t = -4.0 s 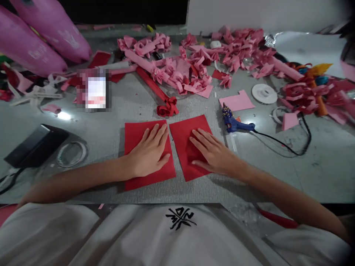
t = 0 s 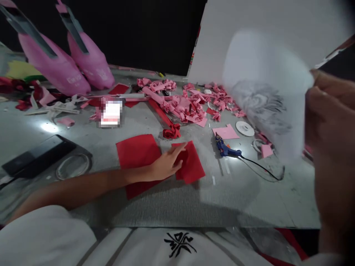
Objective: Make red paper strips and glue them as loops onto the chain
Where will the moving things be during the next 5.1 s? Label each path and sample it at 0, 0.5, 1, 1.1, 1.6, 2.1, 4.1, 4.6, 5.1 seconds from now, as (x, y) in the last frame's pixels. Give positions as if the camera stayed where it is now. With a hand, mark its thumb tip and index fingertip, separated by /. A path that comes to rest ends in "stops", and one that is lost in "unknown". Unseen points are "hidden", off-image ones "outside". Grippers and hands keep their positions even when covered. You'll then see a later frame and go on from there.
smaller red paper piece: (189, 163) (191, 167) (184, 158) (181, 157) (180, 158) (184, 161) (180, 159) (183, 160) (188, 160)
white sheet with circular drawing: hidden (238, 139) (221, 150) (217, 152) (208, 153) (216, 142) (226, 148) (228, 124) (235, 100)
left hand: (180, 160)/(189, 145) (184, 161)/(183, 138) (186, 168)/(192, 158) (185, 167)/(188, 158) (183, 165)/(183, 159) (180, 155)/(183, 142) (184, 164)/(188, 154) (184, 163)/(188, 153) (181, 159)/(183, 148)

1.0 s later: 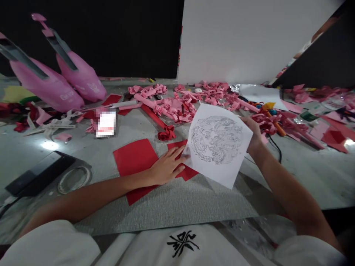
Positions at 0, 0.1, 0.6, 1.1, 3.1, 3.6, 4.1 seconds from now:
white sheet with circular drawing: (216, 145) (213, 148) (205, 150) (211, 138) (221, 143) (220, 119) (225, 96)
left hand: (184, 167)/(190, 157) (183, 167)/(185, 157) (181, 165)/(181, 159) (176, 155)/(178, 142) (181, 163)/(185, 153) (181, 162)/(184, 152) (179, 159)/(179, 148)

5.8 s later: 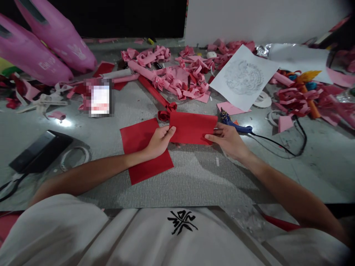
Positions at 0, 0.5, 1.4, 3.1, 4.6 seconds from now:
smaller red paper piece: (192, 129) (192, 129) (204, 157) (191, 159) (192, 157)
white sheet with circular drawing: (244, 78) (244, 78) (244, 78) (315, 69) hidden
left hand: (179, 126)/(170, 137) (179, 126)/(177, 138) (189, 149)/(178, 159) (185, 143)/(182, 150) (184, 144)/(182, 150)
right hand: (205, 136)/(204, 127) (204, 139)/(204, 126) (206, 144)/(211, 155) (301, 78)/(304, 83) unknown

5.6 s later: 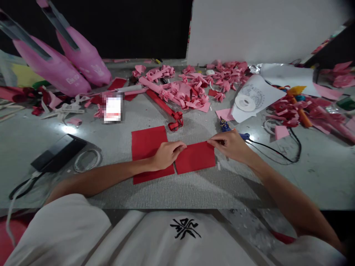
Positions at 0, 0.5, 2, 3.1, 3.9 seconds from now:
smaller red paper piece: (195, 157) (207, 145) (196, 153) (195, 140) (202, 140)
left hand: (185, 145)/(185, 149) (184, 143)/(182, 130) (186, 155)/(186, 148) (184, 147)/(189, 141) (191, 165)/(190, 131)
right hand: (209, 140)/(212, 147) (223, 132)/(226, 140) (209, 140)/(207, 142) (214, 142)/(215, 146) (221, 152)/(218, 149)

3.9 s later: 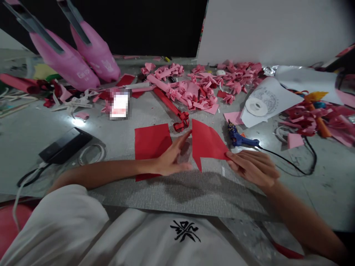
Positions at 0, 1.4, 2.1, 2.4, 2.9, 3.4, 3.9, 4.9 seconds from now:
smaller red paper piece: (208, 144) (202, 149) (208, 168) (205, 163) (205, 161) (196, 159) stops
left hand: (195, 170)/(195, 134) (195, 160)/(188, 130) (188, 183)/(192, 178) (196, 174)/(199, 155) (193, 156)/(195, 139) (190, 154)/(195, 144) stops
right hand: (227, 158)/(225, 155) (214, 169)/(212, 171) (204, 163)/(202, 150) (203, 159)/(198, 146) (204, 158)/(198, 147) (201, 172)/(198, 144) (201, 172)/(196, 143) (195, 173)/(195, 143)

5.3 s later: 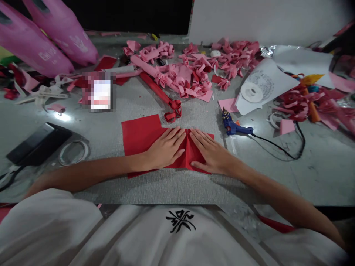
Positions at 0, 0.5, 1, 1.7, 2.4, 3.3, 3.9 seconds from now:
smaller red paper piece: (189, 150) (190, 144) (203, 145) (204, 143) (205, 149) (205, 143) (208, 141)
right hand: (191, 164)/(190, 133) (191, 157)/(190, 130) (193, 157)/(193, 130) (193, 156)/(194, 132) (196, 160)/(195, 137) (205, 145)/(196, 131) (208, 144)/(195, 133)

